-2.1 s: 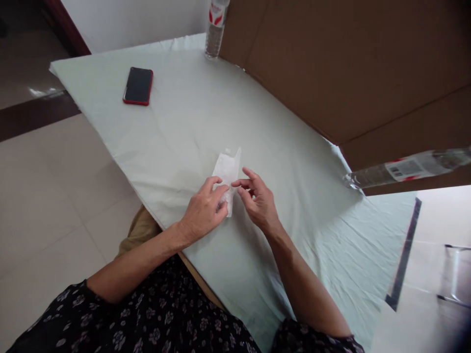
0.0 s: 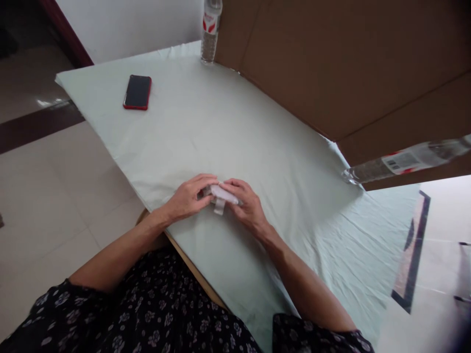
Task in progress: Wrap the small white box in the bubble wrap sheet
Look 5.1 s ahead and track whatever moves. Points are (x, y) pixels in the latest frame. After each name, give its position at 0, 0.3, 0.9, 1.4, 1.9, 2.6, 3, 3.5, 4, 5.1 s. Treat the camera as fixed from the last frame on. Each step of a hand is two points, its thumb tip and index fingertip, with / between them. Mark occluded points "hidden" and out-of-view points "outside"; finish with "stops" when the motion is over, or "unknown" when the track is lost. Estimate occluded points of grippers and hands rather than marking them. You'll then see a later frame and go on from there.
small white box with red logo: (220, 199) (218, 200) (220, 195) (220, 194) (220, 193) (220, 190) (220, 188) (223, 182) stops
bubble wrap sheet: (222, 196) (219, 194) (220, 190) (219, 190) (219, 191) (217, 190) (217, 188) (220, 181) stops
left hand: (210, 195)/(219, 186) (218, 188)/(213, 191) (220, 192)/(221, 174) (220, 189)/(224, 184) (218, 180)/(222, 182) (200, 175)/(208, 166) (199, 181)/(207, 167) (200, 181)/(207, 170) (200, 182)/(207, 171) (207, 191)/(211, 172)
right hand: (226, 198)/(217, 189) (223, 185)/(221, 194) (221, 192)/(218, 185) (225, 170)/(225, 176) (226, 184)/(221, 185) (226, 206)/(234, 172) (216, 200)/(225, 169) (218, 194)/(231, 167) (220, 192)/(231, 168) (219, 190)/(232, 166)

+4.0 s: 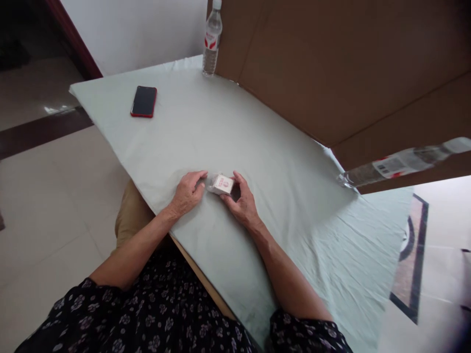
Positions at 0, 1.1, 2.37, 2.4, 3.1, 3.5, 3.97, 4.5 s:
bubble wrap sheet: (221, 184) (220, 185) (220, 184) (221, 184) (221, 186) (225, 184) (223, 179) (227, 174)
left hand: (203, 185)/(210, 175) (209, 194)/(213, 176) (208, 194)/(212, 176) (208, 194)/(212, 175) (207, 193)/(209, 169) (217, 185)/(222, 163) (216, 187)/(223, 166) (216, 192)/(223, 163)
right hand: (222, 195)/(233, 172) (221, 193)/(233, 171) (221, 193)/(234, 170) (221, 193)/(234, 170) (221, 194)/(233, 171) (230, 196)/(241, 172) (230, 183)/(228, 189) (238, 170)/(236, 175)

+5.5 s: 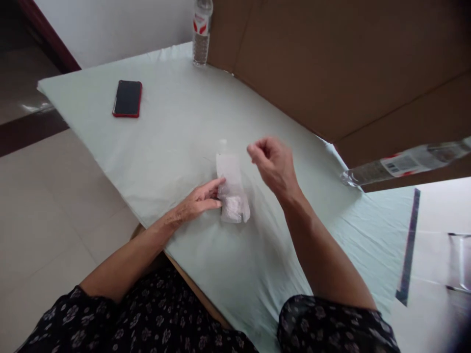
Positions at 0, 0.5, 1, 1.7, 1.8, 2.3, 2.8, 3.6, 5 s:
small white box with red logo: (233, 208) (230, 202) (227, 195) (227, 195) (227, 195) (228, 196) (296, 207) (296, 207) (224, 189)
bubble wrap sheet: (232, 189) (238, 180) (231, 180) (229, 180) (227, 192) stops
left hand: (223, 204)/(230, 180) (212, 188)/(219, 174) (209, 185)/(208, 181) (213, 187)/(210, 167) (211, 191)/(214, 180) (218, 216)/(218, 182) (219, 217)/(217, 186) (214, 209)/(214, 184) (211, 212)/(209, 180)
right hand: (243, 148)/(247, 156) (257, 175)/(256, 183) (253, 174)/(253, 182) (250, 198)/(247, 185) (247, 209)/(237, 202) (229, 201)/(229, 183) (288, 204)/(305, 188) (270, 200)/(274, 184) (224, 198)/(224, 180)

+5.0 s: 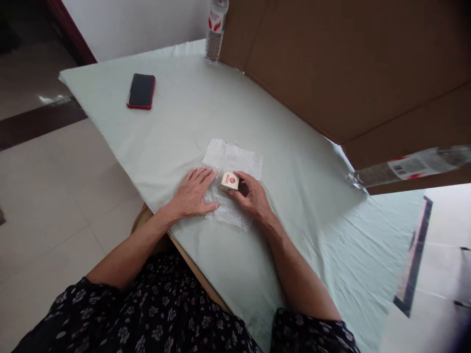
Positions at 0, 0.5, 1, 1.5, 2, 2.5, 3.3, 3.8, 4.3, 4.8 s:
small white box with red logo: (230, 181) (230, 182) (230, 182) (231, 181) (228, 188) (225, 186) hidden hidden (232, 190) (240, 189)
bubble wrap sheet: (231, 182) (231, 182) (231, 174) (234, 169) (234, 174) (233, 171) (231, 170) (237, 169) (243, 173) (245, 177)
left hand: (216, 203)/(216, 173) (210, 214)/(215, 182) (215, 194)/(220, 191) (228, 177)/(223, 178) (226, 182)/(221, 182) (214, 179)/(214, 167) (205, 179)/(201, 178) (217, 179)/(214, 176) (223, 188)/(230, 190) (228, 186)/(234, 185)
right hand: (229, 191)/(230, 173) (233, 209)/(238, 183) (240, 197)/(237, 199) (240, 179)/(241, 181) (247, 181)/(247, 178) (229, 191)/(222, 187) (222, 191)/(221, 185) (221, 190)/(220, 180) (240, 193)/(238, 180) (249, 196)/(258, 185)

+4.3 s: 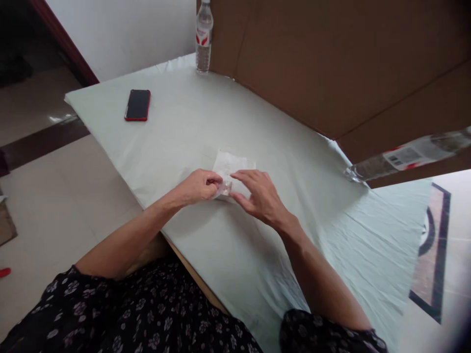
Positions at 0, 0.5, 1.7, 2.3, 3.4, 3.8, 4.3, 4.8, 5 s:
bubble wrap sheet: (233, 174) (237, 177) (235, 178) (227, 175) (227, 175) (226, 187) (223, 196) (223, 192) (225, 189)
left hand: (216, 189)/(223, 191) (222, 188)/(228, 186) (221, 189)/(224, 189) (220, 192)/(228, 182) (222, 187)/(227, 182) (220, 186)/(217, 167) (213, 199)/(222, 185) (221, 190)/(218, 182) (225, 194)/(221, 170)
right hand: (232, 193)/(230, 181) (243, 196)/(253, 185) (240, 186)/(252, 172) (227, 180)/(236, 165) (222, 164)/(227, 166) (227, 184)/(219, 186) (225, 203)/(218, 186) (228, 184)/(228, 196) (230, 183)/(228, 190)

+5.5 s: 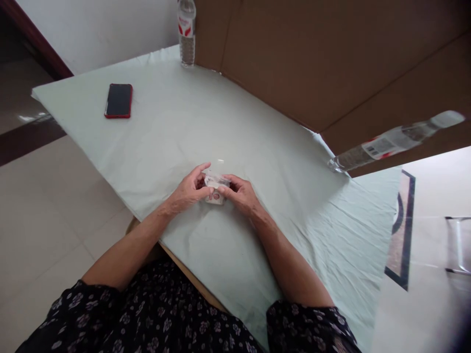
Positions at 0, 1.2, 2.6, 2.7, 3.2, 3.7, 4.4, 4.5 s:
small white box with red logo: (216, 193) (212, 187) (222, 177) (222, 178) (222, 178) (217, 180) (206, 182) (207, 182)
bubble wrap sheet: (216, 188) (212, 186) (219, 178) (220, 179) (220, 179) (215, 180) (206, 183) (206, 184)
left hand: (214, 188)/(211, 163) (209, 177)/(211, 165) (197, 196)/(198, 174) (197, 193)/(198, 171) (186, 221)/(181, 200) (207, 182)/(203, 154) (204, 186)/(203, 160) (205, 186)/(204, 161)
right hand: (218, 187)/(215, 180) (217, 182)/(212, 180) (228, 187)/(235, 158) (242, 175)/(245, 157) (239, 177)/(243, 161) (215, 191)/(224, 165) (211, 180)/(208, 177) (210, 179)/(208, 178)

